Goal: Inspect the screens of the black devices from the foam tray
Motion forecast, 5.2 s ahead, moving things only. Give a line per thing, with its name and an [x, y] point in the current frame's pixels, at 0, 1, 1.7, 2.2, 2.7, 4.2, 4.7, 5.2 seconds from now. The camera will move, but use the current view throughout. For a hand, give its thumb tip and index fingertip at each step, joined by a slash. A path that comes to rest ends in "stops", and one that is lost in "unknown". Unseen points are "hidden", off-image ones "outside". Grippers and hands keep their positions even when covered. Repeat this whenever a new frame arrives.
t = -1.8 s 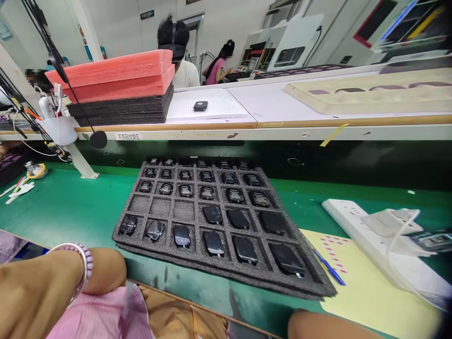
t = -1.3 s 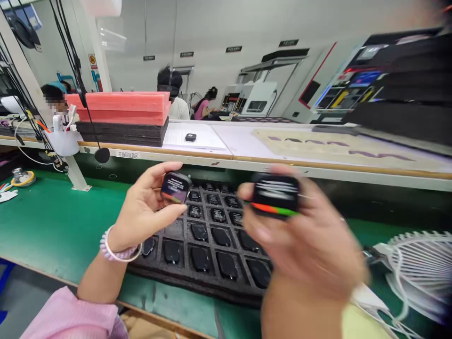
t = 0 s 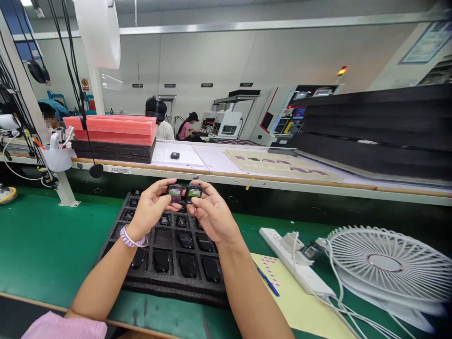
black smartwatch body: [175, 192] [189, 147] [186, 147] [181, 148] [180, 152] [171, 222] [122, 204] [95, 194]
black smartwatch body: [194, 193] [208, 146] [205, 147] [203, 149] [202, 152] [200, 207] [187, 209] [176, 212]
left hand: [175, 195]/[176, 179] [184, 156]/[186, 125] [186, 161]/[182, 127] [184, 160]/[180, 127] [188, 162]/[179, 131] [169, 211]/[165, 187] unknown
right hand: [190, 197]/[193, 183] [202, 153]/[206, 132] [207, 165]/[204, 134] [204, 167]/[202, 135] [199, 167]/[200, 138] [202, 215]/[200, 192] unknown

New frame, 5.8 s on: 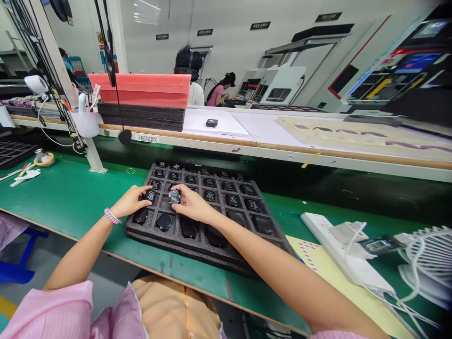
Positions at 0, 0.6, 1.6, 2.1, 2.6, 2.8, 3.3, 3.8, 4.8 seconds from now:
black smartwatch body: [149, 196] [156, 190] stops
black smartwatch body: [218, 215] [218, 215] [197, 164] [198, 153] [202, 160] stops
black smartwatch body: [242, 221] [242, 221] [221, 169] [226, 150] [239, 160] [240, 162] [237, 160] [233, 162] [237, 164]
left hand: [151, 202]/[153, 187] [209, 207]/[204, 205] [215, 166]/[206, 160] [203, 158]/[199, 145] [211, 167]/[205, 143] [213, 167]/[207, 144] [210, 166]/[204, 147] stops
right hand: [173, 206]/[169, 192] [217, 189]/[218, 191] [221, 169]/[215, 165] [228, 153]/[223, 147] [243, 164]/[228, 152] [245, 166]/[227, 151] [242, 165]/[230, 148] [239, 163]/[227, 150] [241, 168]/[231, 154]

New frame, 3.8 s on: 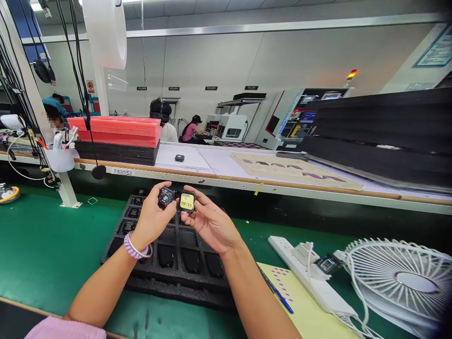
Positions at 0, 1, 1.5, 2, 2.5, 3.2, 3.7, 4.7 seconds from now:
black smartwatch body: [166, 197] [168, 198] [169, 199] [168, 198] [169, 198] [173, 197] [177, 197] [177, 198]
black smartwatch body: [187, 202] [189, 204] [189, 204] [191, 204] [191, 204] [194, 199] stops

